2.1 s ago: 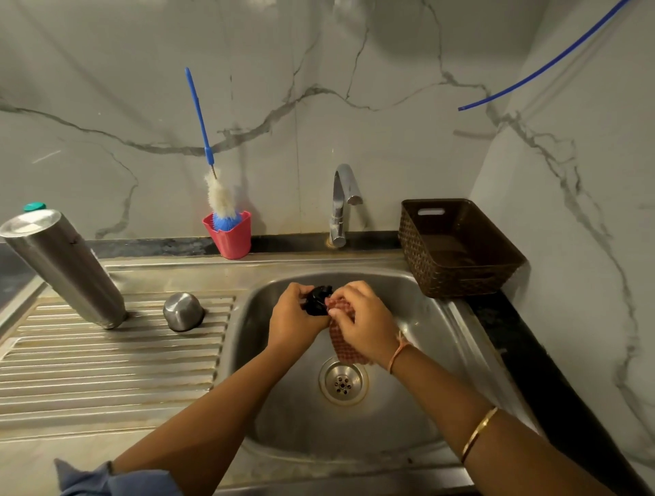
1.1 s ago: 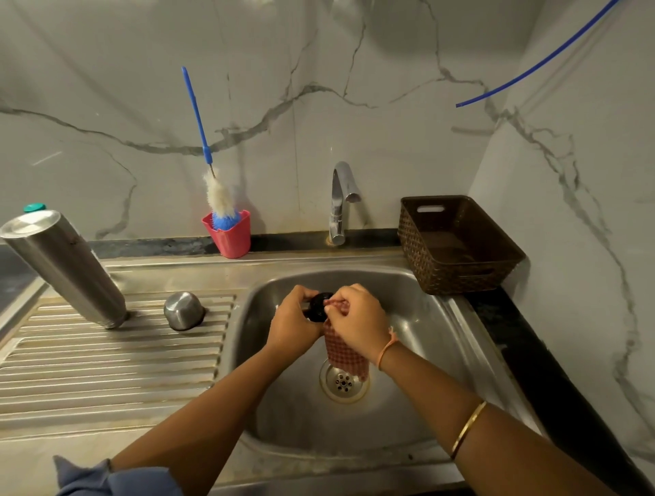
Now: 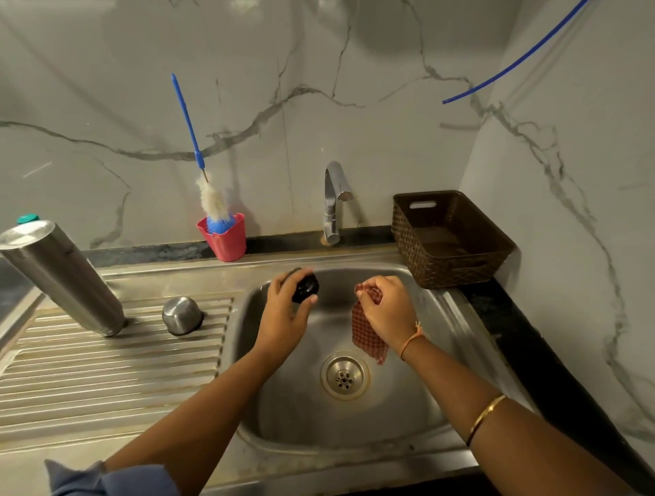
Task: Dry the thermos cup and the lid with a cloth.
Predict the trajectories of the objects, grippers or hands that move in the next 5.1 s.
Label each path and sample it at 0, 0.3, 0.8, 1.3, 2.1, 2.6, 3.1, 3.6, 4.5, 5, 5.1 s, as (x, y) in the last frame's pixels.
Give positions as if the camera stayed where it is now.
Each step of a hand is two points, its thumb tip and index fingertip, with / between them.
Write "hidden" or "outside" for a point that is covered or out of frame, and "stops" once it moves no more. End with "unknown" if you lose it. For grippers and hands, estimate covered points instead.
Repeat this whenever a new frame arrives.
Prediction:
black thermos stopper lid: (304, 286) (306, 305) (300, 304) (285, 352) (107, 373) (113, 353) stops
small steel thermos cup: (181, 315) (181, 315) (181, 315) (181, 315) (181, 315) (181, 315) (181, 315) (181, 310) (258, 309) (280, 282) (278, 286)
red checkered cloth: (367, 323) (360, 326) (359, 311) (352, 321) (313, 341) (286, 342) (276, 327) (294, 349) (279, 319) (339, 319) (340, 321)
left hand: (313, 296)/(309, 263) (316, 318)/(302, 279) (308, 322)/(292, 289) (296, 365)/(280, 333) (130, 380)/(96, 361) (123, 367)/(106, 338) (128, 374)/(92, 334) (181, 338)/(190, 300) (253, 291)/(268, 307) (289, 296)/(277, 258) (294, 299)/(272, 266)
right hand: (362, 289)/(362, 287) (358, 291)/(360, 286) (361, 282)/(365, 274) (347, 291)/(353, 279) (302, 323)/(316, 302) (277, 324)/(292, 305) (271, 325)/(279, 307) (290, 333)/(300, 315) (277, 297)/(291, 280) (330, 286)/(345, 280) (333, 290)/(348, 285)

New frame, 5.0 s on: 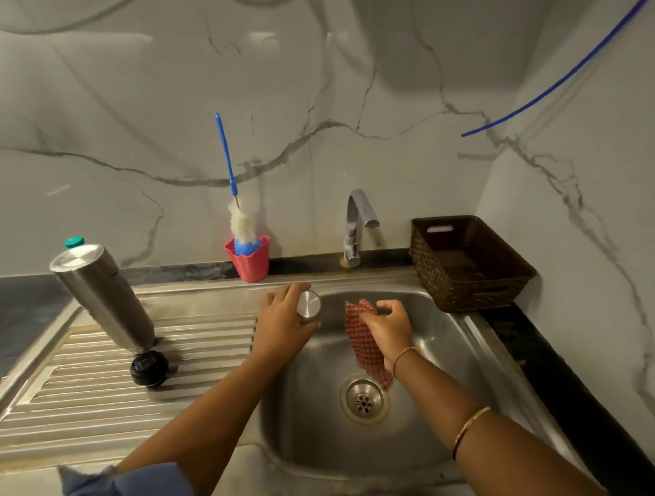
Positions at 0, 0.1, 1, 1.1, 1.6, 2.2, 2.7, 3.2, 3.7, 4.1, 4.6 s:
small steel thermos cup: (307, 305) (305, 308) (321, 328) (321, 319) (320, 313) (330, 305) (334, 305) (340, 316) (310, 309) (311, 312) (320, 296)
red checkered cloth: (366, 343) (367, 344) (355, 344) (354, 344) (346, 343) (346, 338) (350, 338) (380, 341) (365, 324) (324, 285) (333, 300)
left hand: (318, 319)/(306, 282) (323, 322)/(301, 289) (335, 297)/(328, 318) (326, 295)/(329, 313) (316, 291)/(330, 308) (326, 280)/(339, 297) (333, 275)/(342, 291) (350, 303)/(347, 299) (306, 290)/(305, 297) (311, 292)/(322, 293) (323, 283)/(327, 296)
right hand: (357, 309)/(371, 304) (359, 314)/(373, 309) (335, 355)/(313, 335) (329, 346)/(313, 327) (327, 321)/(316, 311) (334, 313)/(329, 305) (337, 303)/(330, 299) (356, 312)/(351, 317) (359, 297)/(362, 283) (320, 319)/(323, 271) (327, 286)/(335, 260)

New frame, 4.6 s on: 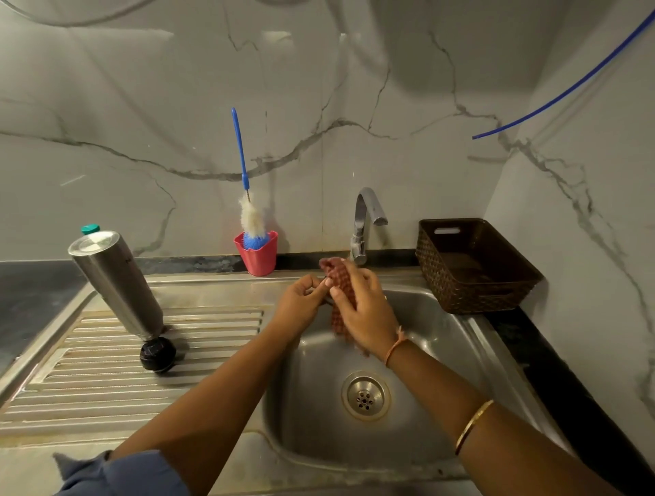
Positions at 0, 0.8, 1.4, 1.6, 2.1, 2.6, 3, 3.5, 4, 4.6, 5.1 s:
small steel thermos cup: (326, 290) (335, 288) (332, 287) (332, 289) (321, 302) (323, 317) (314, 320) (336, 304) (311, 341) (228, 332) (217, 331)
red checkered cloth: (340, 295) (352, 303) (351, 302) (354, 314) (345, 334) (391, 326) (341, 367) (337, 361) (369, 362) (363, 365) (340, 354)
left hand: (330, 278)/(334, 290) (341, 307)/(340, 314) (337, 297)/(330, 289) (334, 293)/(324, 286) (323, 292)/(335, 305) (326, 297)/(340, 313) (334, 307)/(340, 325) (351, 306)/(338, 302) (314, 351)/(314, 315) (235, 330)/(215, 321) (221, 346)/(208, 310)
right hand: (334, 280)/(343, 255) (340, 272)/(340, 257) (344, 272)/(347, 252) (352, 281)/(357, 264) (344, 293)/(333, 296) (329, 333)/(331, 312) (327, 343)/(318, 330) (325, 339)/(321, 312) (359, 354)/(352, 328) (354, 355)/(357, 321) (332, 346)/(337, 312)

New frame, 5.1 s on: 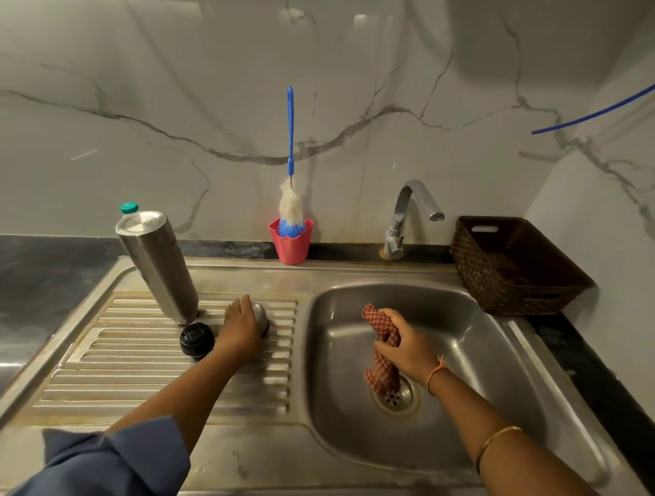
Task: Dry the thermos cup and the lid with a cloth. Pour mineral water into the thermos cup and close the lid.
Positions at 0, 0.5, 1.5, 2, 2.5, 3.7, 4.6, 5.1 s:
red checkered cloth: (384, 351) (376, 330) (406, 306) (419, 315) (433, 326) (526, 269) (523, 277) (523, 277)
left hand: (260, 335)/(245, 297) (381, 309)/(372, 312) (392, 288)/(380, 252) (397, 288)/(396, 285) (426, 317)/(415, 300) (526, 256)/(513, 257) (478, 267)/(483, 259) (376, 327)/(374, 315)
right hand: (376, 342)/(380, 307) (371, 334)/(389, 281) (420, 302)/(420, 286) (447, 285)/(440, 285) (466, 279)/(454, 279) (549, 243)/(542, 235) (508, 243)/(501, 250) (413, 288)/(407, 293)

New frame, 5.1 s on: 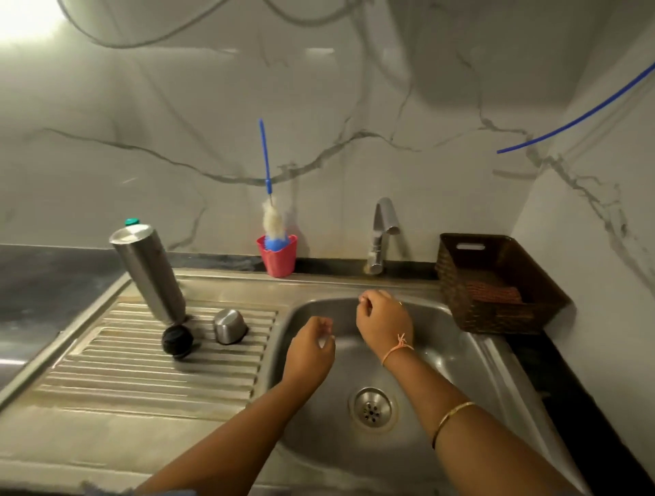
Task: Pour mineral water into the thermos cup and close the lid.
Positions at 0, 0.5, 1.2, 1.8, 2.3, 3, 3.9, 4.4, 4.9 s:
steel thermos flask: (150, 275) (150, 275) (150, 275) (150, 275) (141, 275) (67, 295) (58, 315) (87, 305) (93, 293)
left hand: (331, 334)/(332, 323) (171, 362)/(178, 356) (108, 333)/(106, 311) (138, 275)/(121, 250) (143, 251)/(128, 237) (2, 282)/(25, 304) (67, 347)/(70, 308) (99, 329)/(103, 299) (107, 319)/(116, 289)
right hand: (368, 298)/(364, 303) (262, 337)/(258, 343) (182, 334)/(183, 339) (197, 314)/(196, 315) (201, 308)/(201, 309) (75, 297)/(90, 313) (8, 291)/(61, 272) (56, 311)/(96, 268) (65, 294)/(103, 265)

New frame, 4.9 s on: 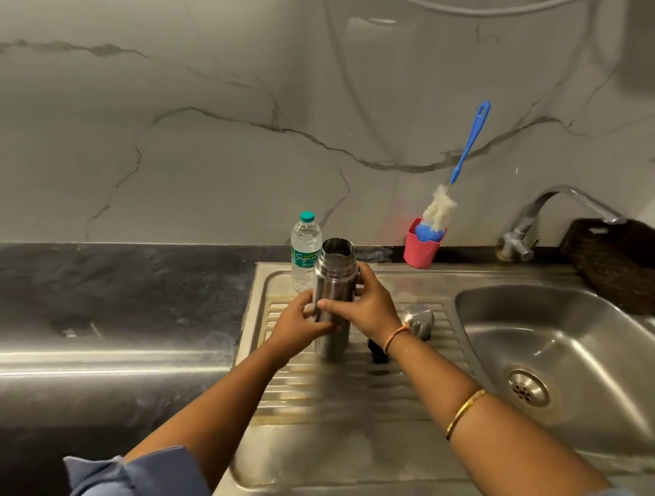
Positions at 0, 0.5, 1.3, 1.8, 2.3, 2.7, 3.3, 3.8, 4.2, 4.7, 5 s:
steel thermos flask: (335, 299) (324, 297) (320, 295) (320, 285) (321, 294) (333, 291) stops
plastic mineral water bottle with teal cap: (305, 253) (305, 253) (305, 253) (306, 251) (267, 270) (264, 318) (353, 388) (364, 389) (364, 376) stops
left hand: (336, 325)/(328, 292) (328, 323)/(315, 291) (287, 300)/(281, 273) (323, 252)/(300, 229) (283, 266)/(259, 249) (283, 315)/(258, 283) (371, 363)/(345, 312) (363, 341)/(376, 319) (366, 328)/(360, 312) (381, 325)/(360, 295) (359, 325)/(370, 291)
right hand: (318, 302)/(339, 268) (309, 296)/(339, 270) (309, 300)/(341, 275) (309, 297)/(343, 275) (311, 307)/(346, 276) (316, 343)/(343, 313) (324, 396)/(345, 352) (335, 390)/(352, 349) (339, 379)/(355, 340) (338, 377)/(355, 342) (342, 378)/(363, 353)

